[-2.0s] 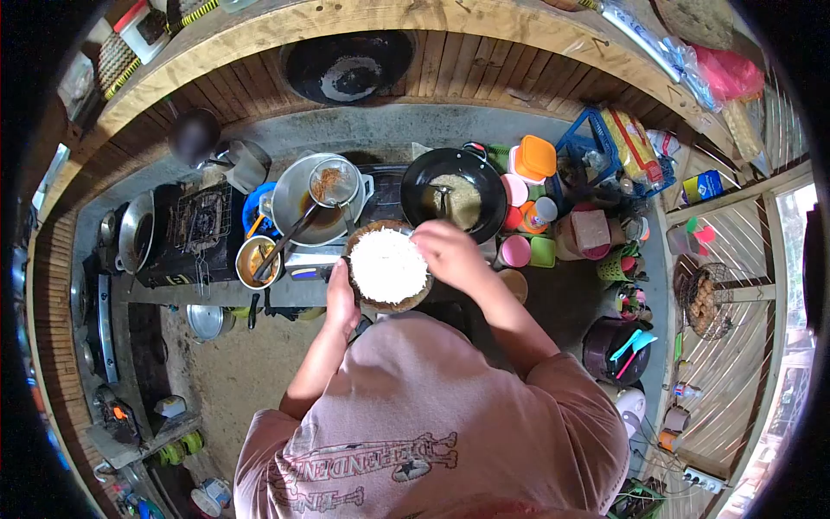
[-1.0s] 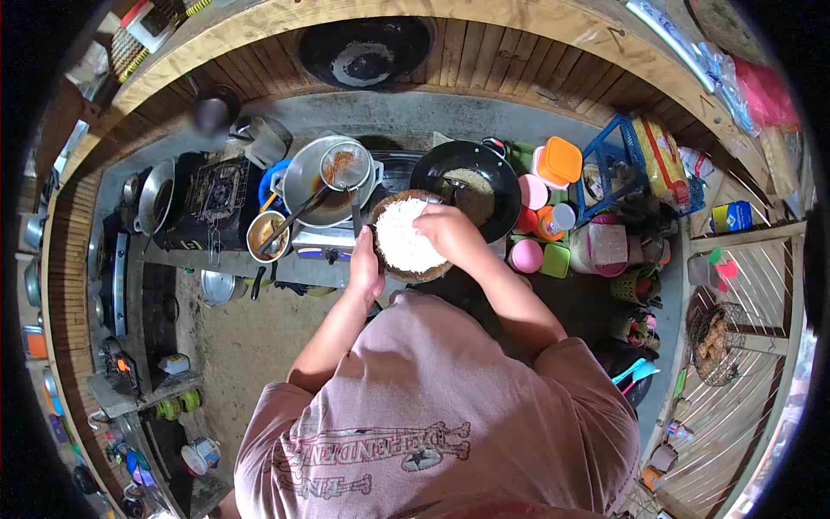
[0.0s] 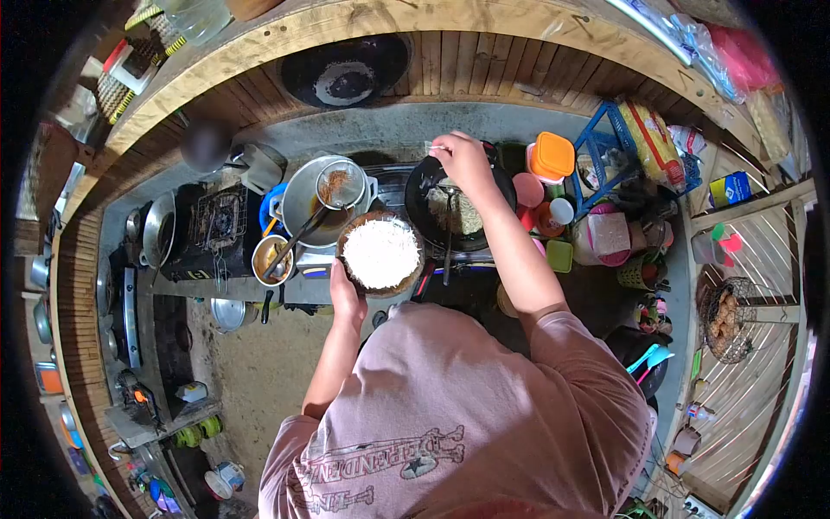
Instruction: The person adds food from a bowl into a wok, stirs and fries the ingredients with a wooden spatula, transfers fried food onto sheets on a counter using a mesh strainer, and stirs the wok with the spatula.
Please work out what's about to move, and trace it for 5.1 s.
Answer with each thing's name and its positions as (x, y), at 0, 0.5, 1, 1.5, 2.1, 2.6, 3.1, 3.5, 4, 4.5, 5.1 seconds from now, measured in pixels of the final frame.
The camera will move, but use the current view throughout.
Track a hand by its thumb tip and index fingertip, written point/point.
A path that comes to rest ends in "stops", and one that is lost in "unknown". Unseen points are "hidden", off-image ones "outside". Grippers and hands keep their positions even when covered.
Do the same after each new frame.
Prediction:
brown bowl of white rice: (380, 256) (370, 262) (377, 258) (380, 264) (380, 249) (384, 243) (388, 229) (361, 243) (335, 253) (338, 255) (357, 262)
left hand: (335, 257)/(352, 245) (325, 265)/(343, 253) (327, 262)/(346, 251) (328, 272)/(346, 261) (343, 239)/(361, 231) (356, 223)/(379, 218) (362, 213)/(382, 208) (333, 229)/(352, 222) (309, 241)/(329, 235) (316, 238)/(335, 233) (336, 237)/(358, 234)
right hand: (434, 149)/(437, 145) (476, 149)/(473, 144) (519, 133)/(515, 126) (504, 141)/(502, 137) (414, 237)/(412, 221) (420, 234)/(420, 232) (477, 160)/(477, 156) (507, 98)/(508, 92) (505, 126)/(503, 125) (409, 209)/(412, 203) (388, 255)/(387, 254)

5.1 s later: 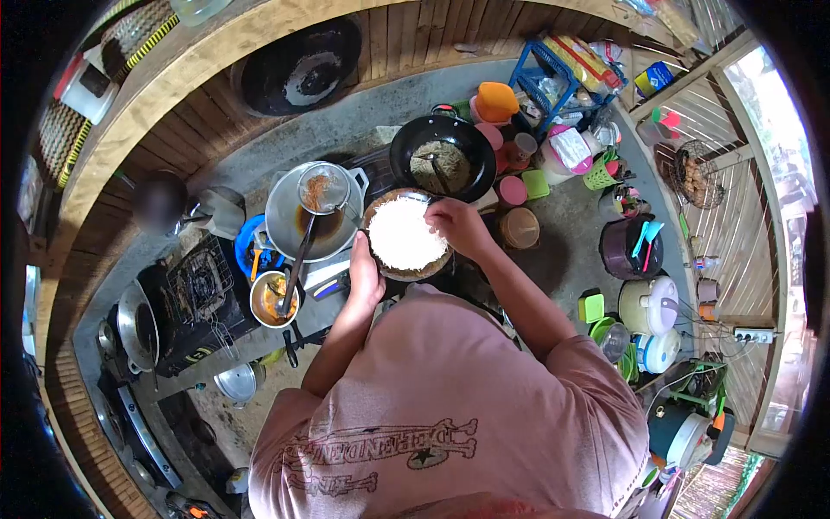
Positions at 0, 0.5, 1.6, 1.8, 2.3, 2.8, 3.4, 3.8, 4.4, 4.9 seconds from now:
brown bowl of white rice: (407, 235) (397, 228) (417, 239) (462, 246) (556, 276) (551, 300) (552, 282) stops
wooden-handled spatula: (441, 179) (441, 179) (441, 179) (441, 179) (441, 179) (441, 179) (441, 179) (441, 179) (447, 191) (455, 191)
left hand: (359, 229)/(376, 219) (349, 228)/(364, 217) (365, 232)/(382, 224) (413, 228)/(429, 222) (533, 245)/(539, 248) (547, 271)/(538, 277) (533, 259)/(522, 268) (476, 283)/(474, 286) (434, 261)/(440, 257) (453, 254)/(452, 256)
right hand: (430, 218)/(429, 218) (479, 115)/(478, 113) (494, 188)/(490, 183) (510, 240)/(502, 239) (584, 285)/(578, 282) (563, 302)/(560, 303) (566, 289)/(568, 285) (546, 279)/(542, 275) (458, 222)/(464, 208) (481, 213)/(484, 208)

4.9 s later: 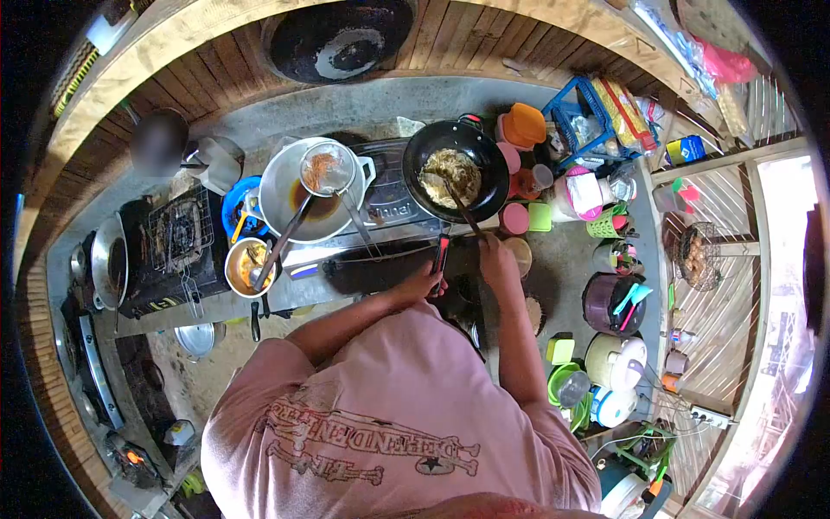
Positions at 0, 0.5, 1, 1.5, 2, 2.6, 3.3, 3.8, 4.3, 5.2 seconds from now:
wooden-handled spatula: (460, 208) (450, 204) (475, 211) (467, 182) (478, 170) (506, 160) (507, 162) (495, 223) (482, 227) (441, 197)
left hand: (442, 270)/(440, 271) (443, 273)/(443, 272) (443, 269)/(438, 265) (446, 262)/(440, 270) (438, 262)/(435, 272) (438, 259)/(435, 268) (427, 260)/(423, 268) (423, 263)/(418, 269) (423, 276)/(419, 273) (420, 272)/(411, 273)
right hand: (482, 239)/(486, 234) (472, 227)/(474, 215) (511, 231)/(506, 217) (517, 189)/(503, 179) (517, 185)/(506, 176) (544, 168)/(541, 169) (539, 173)/(539, 174) (526, 242)/(519, 229) (505, 249)/(503, 233) (455, 224)/(459, 216)

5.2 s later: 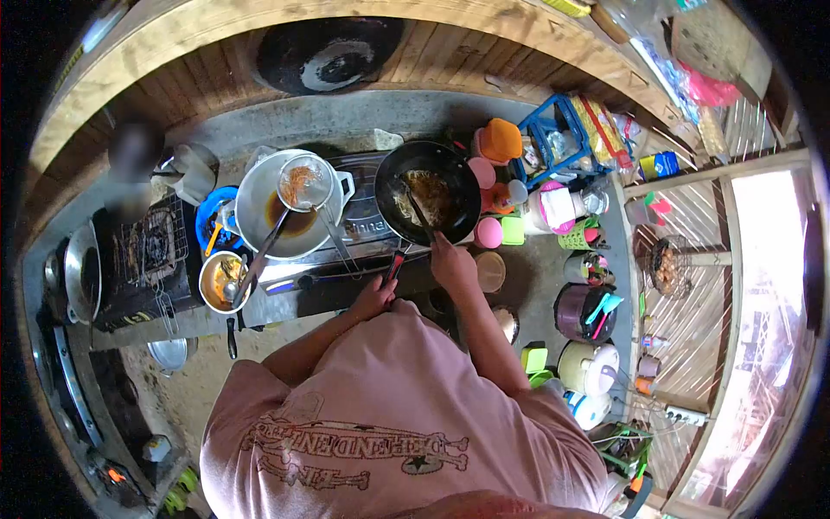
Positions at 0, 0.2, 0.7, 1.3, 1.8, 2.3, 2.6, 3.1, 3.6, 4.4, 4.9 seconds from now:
wooden-handled spatula: (420, 214) (420, 222) (430, 216) (490, 221) (477, 206) (463, 190) (492, 195) (481, 200) (476, 189) (479, 224) (469, 240)
left hand: (399, 289)/(389, 289) (395, 280)/(391, 283) (395, 280)/(391, 286) (397, 276)/(396, 284) (412, 281)/(406, 290) (415, 287)/(406, 290) (411, 288)/(400, 288) stops
right hand: (436, 243)/(439, 235) (438, 247)/(439, 241) (445, 246)/(447, 235) (509, 245)/(506, 232) (500, 213)/(494, 215) (485, 197)/(478, 197) (516, 204)/(507, 194) (506, 205)/(498, 199) (502, 201)/(496, 197) (508, 243)/(505, 233) (498, 263)/(494, 245)

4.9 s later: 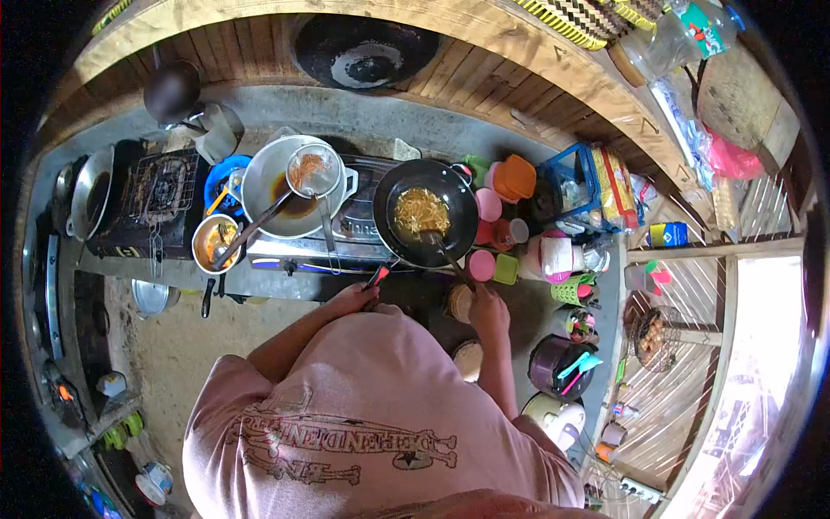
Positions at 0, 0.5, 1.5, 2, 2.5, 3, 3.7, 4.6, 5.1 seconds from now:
wooden-handled spatula: (454, 263) (461, 276) (450, 246) (440, 249) (434, 257) (421, 242) (462, 259) (435, 254) (437, 252)
right hand: (476, 293)/(477, 275) (478, 303)/(481, 288) (473, 270)/(468, 257) (464, 287)/(456, 269) (454, 286)/(453, 271) (442, 276)/(443, 260) (472, 287)/(470, 270) (453, 285)/(452, 270) (457, 288)/(455, 268)

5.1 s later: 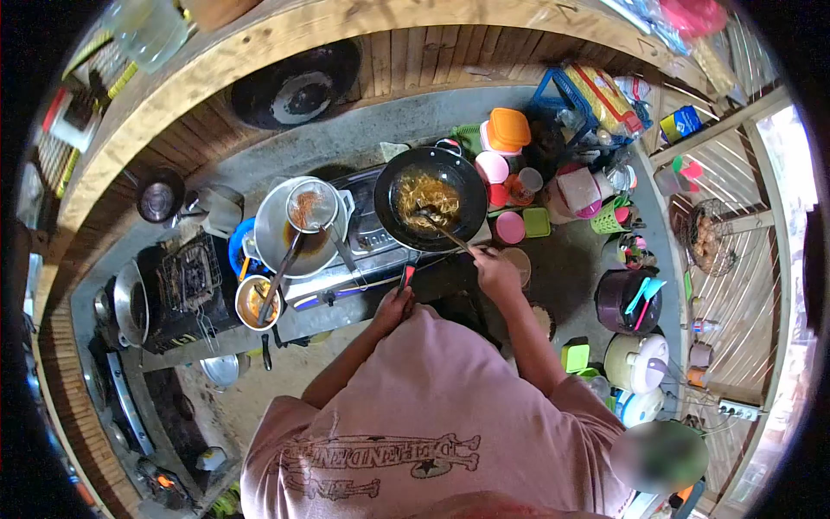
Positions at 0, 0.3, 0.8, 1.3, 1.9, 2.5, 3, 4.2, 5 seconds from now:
wooden-handled spatula: (447, 234) (464, 219) (496, 187) (476, 205) (472, 207) (468, 213) (475, 211) (485, 196) (466, 208)
right hand: (481, 260)/(472, 242) (489, 248)/(484, 229) (519, 211)/(512, 198) (506, 219)/(493, 207) (504, 221)/(494, 211) (506, 226)/(495, 217) (504, 226)/(499, 219) (512, 213)/(503, 203) (497, 219)/(490, 211)

